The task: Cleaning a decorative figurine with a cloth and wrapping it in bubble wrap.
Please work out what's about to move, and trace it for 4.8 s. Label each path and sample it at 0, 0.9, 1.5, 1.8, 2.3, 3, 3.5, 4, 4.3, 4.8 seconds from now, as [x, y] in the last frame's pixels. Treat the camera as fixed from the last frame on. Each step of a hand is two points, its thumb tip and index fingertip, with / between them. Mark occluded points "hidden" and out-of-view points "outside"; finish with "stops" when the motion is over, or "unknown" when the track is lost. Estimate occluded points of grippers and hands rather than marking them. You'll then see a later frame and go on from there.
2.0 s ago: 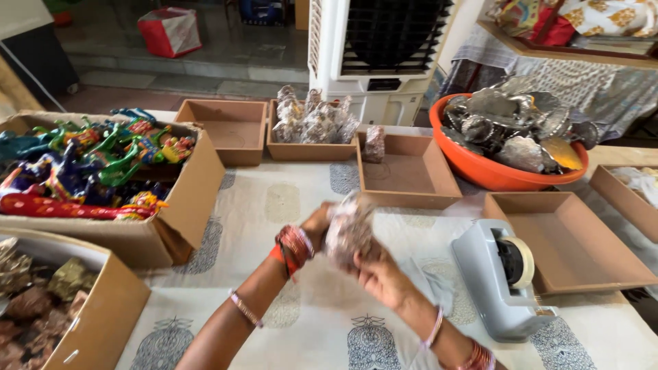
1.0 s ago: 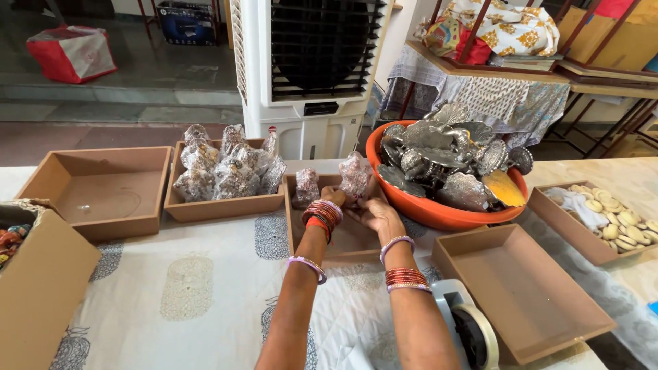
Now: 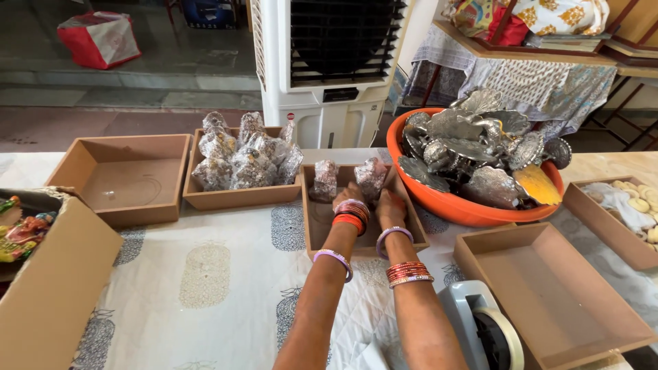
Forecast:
bubble-wrapped figurine: [371, 179] [348, 206] stops
shiny metallic deity figurine: outside outside outside outside outside outside outside [262, 348] [261, 359] [257, 355]
white cleaning cloth: [368, 359] [368, 359] [368, 359] [368, 359] [368, 359] [368, 359] [368, 359] [368, 359] [368, 359] [334, 346]
left hand: [356, 196]/[351, 192] outside/[201, 322] outside outside outside outside outside outside/[250, 354] outside/[191, 353] [256, 339]/[244, 314]
right hand: [384, 202]/[384, 197] [410, 211]/[414, 209] [254, 340]/[243, 312] [253, 361]/[241, 334] [257, 360]/[251, 334] outside/[233, 350] outside/[261, 358] [346, 362]/[355, 336] outside/[358, 347] outside/[327, 332]

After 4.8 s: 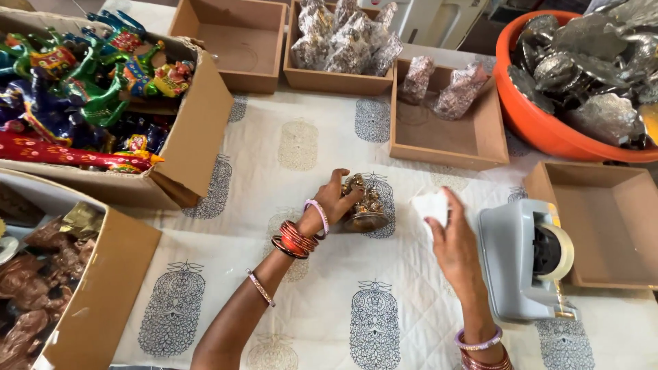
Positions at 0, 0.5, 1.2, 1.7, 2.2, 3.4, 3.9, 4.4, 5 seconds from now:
shiny metallic deity figurine: [363, 203] [377, 198] [390, 209] [372, 206] [369, 199] [371, 195] [371, 195] stops
white cleaning cloth: [431, 210] [420, 212] [408, 216] [394, 219] [368, 221] [366, 218] [368, 216] [382, 203] [377, 213]
left hand: [360, 193]/[345, 174] [374, 211]/[372, 180] [393, 225]/[388, 188] [376, 202]/[376, 182] [372, 199]/[371, 177] [372, 194]/[365, 174] [373, 194]/[374, 180] stops
right hand: [427, 223]/[441, 190] [432, 216]/[436, 206] [406, 220]/[409, 207] [389, 225]/[394, 214] [379, 234]/[372, 226] [374, 225]/[374, 222] [375, 227]/[372, 222] [387, 217]/[386, 209] [379, 221]/[376, 218]

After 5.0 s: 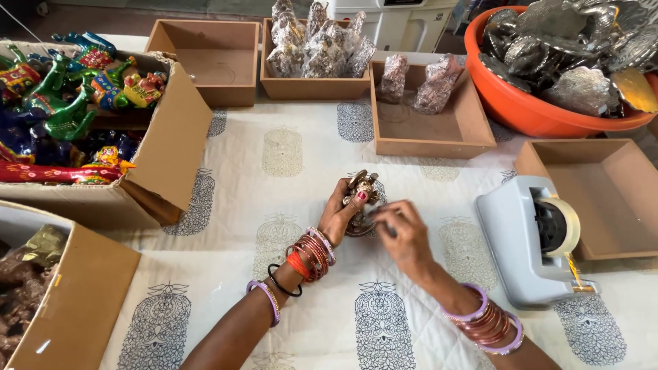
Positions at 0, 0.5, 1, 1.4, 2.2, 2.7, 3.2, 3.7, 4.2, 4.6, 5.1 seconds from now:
white cleaning cloth: [371, 216] [366, 222] [377, 219] [376, 218] [380, 218] [370, 223] [368, 226] [365, 229] [378, 217] [381, 219] [376, 219]
left hand: [365, 193]/[362, 187] [366, 195]/[363, 182] [368, 194]/[363, 182] [367, 195]/[363, 183] [367, 192]/[363, 182] [369, 192]/[365, 181] [368, 190]/[363, 184] [367, 195]/[368, 187] [368, 194]/[368, 186] [378, 209]/[359, 182] [364, 208]/[356, 182]
right hand: [376, 226]/[372, 222] [376, 229]/[374, 223] [381, 225]/[379, 223] [379, 222]/[376, 216] [383, 222]/[381, 217] [377, 231]/[374, 226] [375, 232]/[371, 229] [373, 236]/[369, 227] [388, 219]/[384, 214] [387, 222]/[385, 216] [386, 223]/[384, 221]

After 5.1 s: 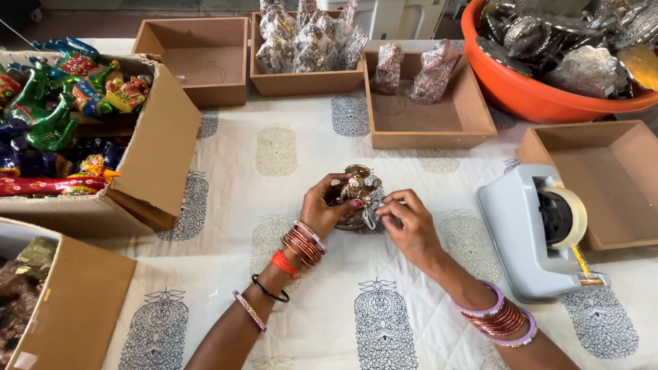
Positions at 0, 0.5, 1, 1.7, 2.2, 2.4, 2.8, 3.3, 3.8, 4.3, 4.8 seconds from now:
shiny metallic deity figurine: [354, 197] [345, 190] [344, 189] [352, 195] [364, 218] [357, 203] [358, 209] [356, 203] [360, 207] [360, 203] [357, 197]
white cleaning cloth: [371, 215] [372, 209] [370, 210] [385, 210] [401, 212] [392, 218] [395, 211] [388, 218] [394, 218] [392, 216] [384, 214]
left hand: [359, 204]/[350, 178] [351, 190]/[340, 172] [351, 188]/[338, 174] [352, 195]/[346, 175] [364, 219]/[364, 191] [357, 209]/[353, 182] [360, 216]/[358, 189] [358, 210]/[353, 185] [361, 214]/[360, 182] [380, 219]/[334, 169] [371, 199]/[343, 173]
right hand: [382, 219]/[379, 217] [380, 217]/[376, 212] [379, 222]/[370, 215] [385, 208]/[385, 207] [389, 215]/[386, 209] [385, 217]/[387, 211] [386, 212]/[395, 201] [381, 218]/[391, 206] [384, 220]/[390, 205] [379, 216]/[380, 202] [383, 220]/[376, 207]

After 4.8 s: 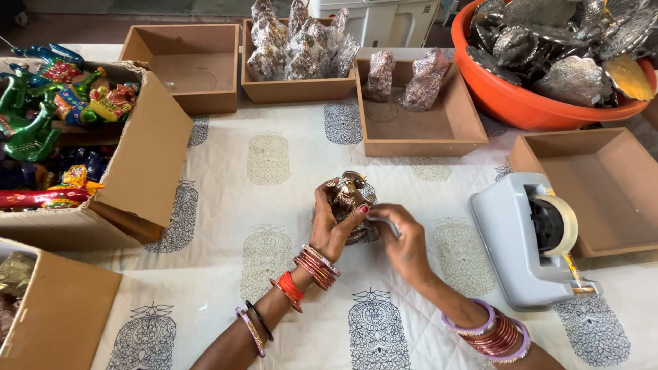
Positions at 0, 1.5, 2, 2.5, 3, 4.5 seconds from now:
shiny metallic deity figurine: [351, 205] [341, 199] [340, 197] [340, 199] [339, 209] [345, 219]
white cleaning cloth: [377, 221] [345, 229] [355, 222] [366, 210] [363, 211] [362, 221]
left hand: [364, 206]/[336, 181] [334, 204]/[337, 182] [340, 197]/[331, 171] [338, 194]/[323, 174] [325, 206]/[321, 176] [335, 212]/[342, 192]
right hand: [377, 226]/[370, 214] [363, 244]/[348, 235] [363, 242]/[352, 235] [374, 226]/[363, 220] [378, 224]/[363, 214] [368, 231]/[356, 214]

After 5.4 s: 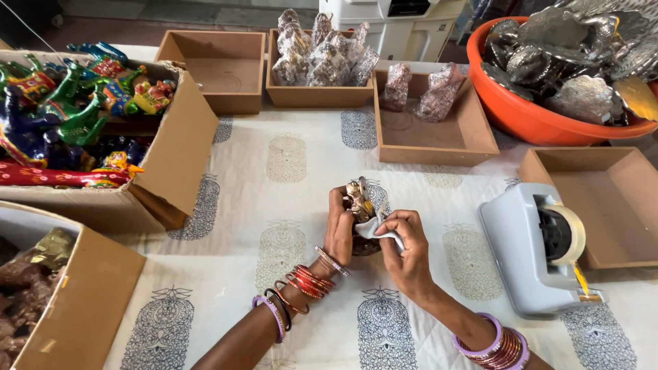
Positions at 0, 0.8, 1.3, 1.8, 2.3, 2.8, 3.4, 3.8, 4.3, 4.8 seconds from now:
shiny metallic deity figurine: [361, 216] [366, 222] [355, 223] [352, 224] [356, 228] [362, 231] [354, 210] [354, 211] [356, 213] [360, 211]
white cleaning cloth: [377, 229] [383, 233] [375, 223] [375, 219] [387, 209] [387, 215] [364, 225] [364, 232] [382, 221] [385, 212]
left hand: [349, 214]/[354, 198] [355, 219]/[357, 196] [342, 211]/[358, 193] [332, 202]/[347, 193] [340, 206]/[359, 200] [347, 212]/[364, 202] [337, 201]/[350, 190] [332, 199]/[346, 192] [362, 208]/[349, 193] [350, 198]/[351, 191]
right hand: [382, 234]/[380, 233] [386, 230]/[386, 226] [379, 226]/[375, 217] [380, 225]/[376, 216] [384, 221]/[380, 215] [387, 220]/[383, 212] [371, 237]/[364, 233] [370, 246]/[367, 236] [376, 223]/[375, 220] [377, 217]/[379, 212]

